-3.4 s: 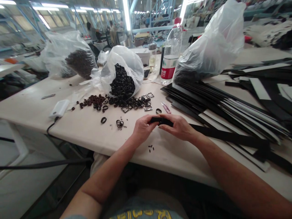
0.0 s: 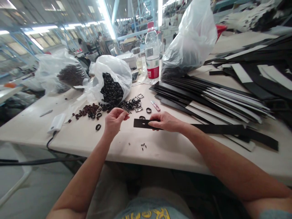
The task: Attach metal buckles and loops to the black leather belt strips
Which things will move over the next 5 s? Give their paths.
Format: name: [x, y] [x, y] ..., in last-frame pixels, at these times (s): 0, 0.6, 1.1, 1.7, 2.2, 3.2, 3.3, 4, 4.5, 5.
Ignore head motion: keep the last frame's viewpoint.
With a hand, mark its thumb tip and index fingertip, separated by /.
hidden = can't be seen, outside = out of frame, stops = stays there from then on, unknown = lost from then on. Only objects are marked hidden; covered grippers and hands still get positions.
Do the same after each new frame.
black leather belt strip: [196, 128] [195, 131] [193, 129] [196, 133] [195, 133] [179, 135] [177, 136] [195, 136] [198, 137] [208, 143]
square metal buckle: [127, 112] [138, 113] [136, 114] [142, 118] [146, 121] [140, 117] [140, 118] [147, 119] [148, 120] [145, 122]
left hand: [128, 112]/[125, 113] [134, 116]/[133, 115] [134, 117]/[134, 111] [139, 117]/[133, 104] [146, 120]/[143, 107] [139, 118]/[136, 118] [140, 119]/[137, 118] [141, 118]/[142, 121] [142, 120]/[139, 120] [141, 122]/[138, 119]
right hand: [149, 124]/[150, 127] [150, 119]/[150, 122] [150, 118]/[150, 119] [147, 122]/[147, 123] [146, 118]/[148, 125] [147, 124]/[149, 126] [147, 123]/[150, 126] [145, 124]/[149, 128] [146, 125]/[151, 127] [144, 126]/[147, 129]

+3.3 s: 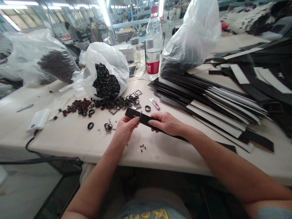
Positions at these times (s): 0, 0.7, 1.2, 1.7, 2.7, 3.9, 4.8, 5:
black leather belt strip: [181, 137] [201, 138] [203, 140] [212, 146] [199, 131] [158, 98] [144, 102] [144, 102]
square metal buckle: [140, 117] [148, 118] [148, 119] [145, 122] [143, 125] [148, 129] [147, 121] [146, 121]
left hand: [140, 118]/[136, 116] [141, 118]/[141, 121] [142, 119]/[138, 119] [140, 121]/[137, 118] [143, 123]/[139, 127] [152, 134]/[152, 135] [153, 127]/[153, 129] [154, 127]/[154, 129]
right hand: [148, 123]/[150, 126] [146, 124]/[149, 128] [146, 125]/[151, 127] [144, 125]/[147, 129] [148, 121]/[149, 120] [153, 120]/[144, 121] [148, 120]/[139, 122] [146, 118]/[140, 122]

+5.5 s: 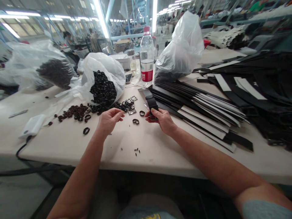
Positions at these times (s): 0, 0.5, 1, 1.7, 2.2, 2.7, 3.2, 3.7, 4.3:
black leather belt strip: [150, 100] [151, 102] [144, 105] [136, 111] [139, 109] [134, 112] [134, 111] [128, 118] [122, 117]
square metal buckle: [154, 117] [154, 117] [148, 122] hidden hidden hidden hidden hidden hidden
black belt loop: [136, 122] [136, 121] [132, 120] [135, 122] [133, 123] [138, 125] [140, 128] hidden hidden
left hand: [125, 112]/[124, 114] [136, 123]/[138, 121] [133, 119]/[131, 117] [134, 123]/[134, 120] [133, 123]/[136, 119] [136, 126]/[136, 124] [141, 130]/[142, 127] [122, 114]/[130, 116] [131, 120]/[137, 120]
right hand: [151, 108]/[148, 113] [150, 108]/[148, 113] [143, 117]/[143, 122] [137, 128]/[138, 131] [138, 124]/[138, 127] [137, 131]/[138, 134] [136, 135]/[137, 134] [137, 133]/[141, 138] [138, 132]/[140, 138]

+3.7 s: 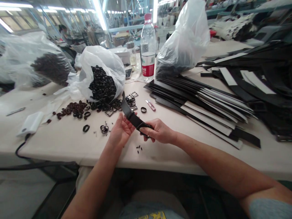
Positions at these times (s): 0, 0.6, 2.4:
black leather belt strip: [130, 114] [122, 114] [109, 118]
left hand: [122, 111]/[131, 112] [133, 116]/[139, 117] [143, 124]/[144, 120]

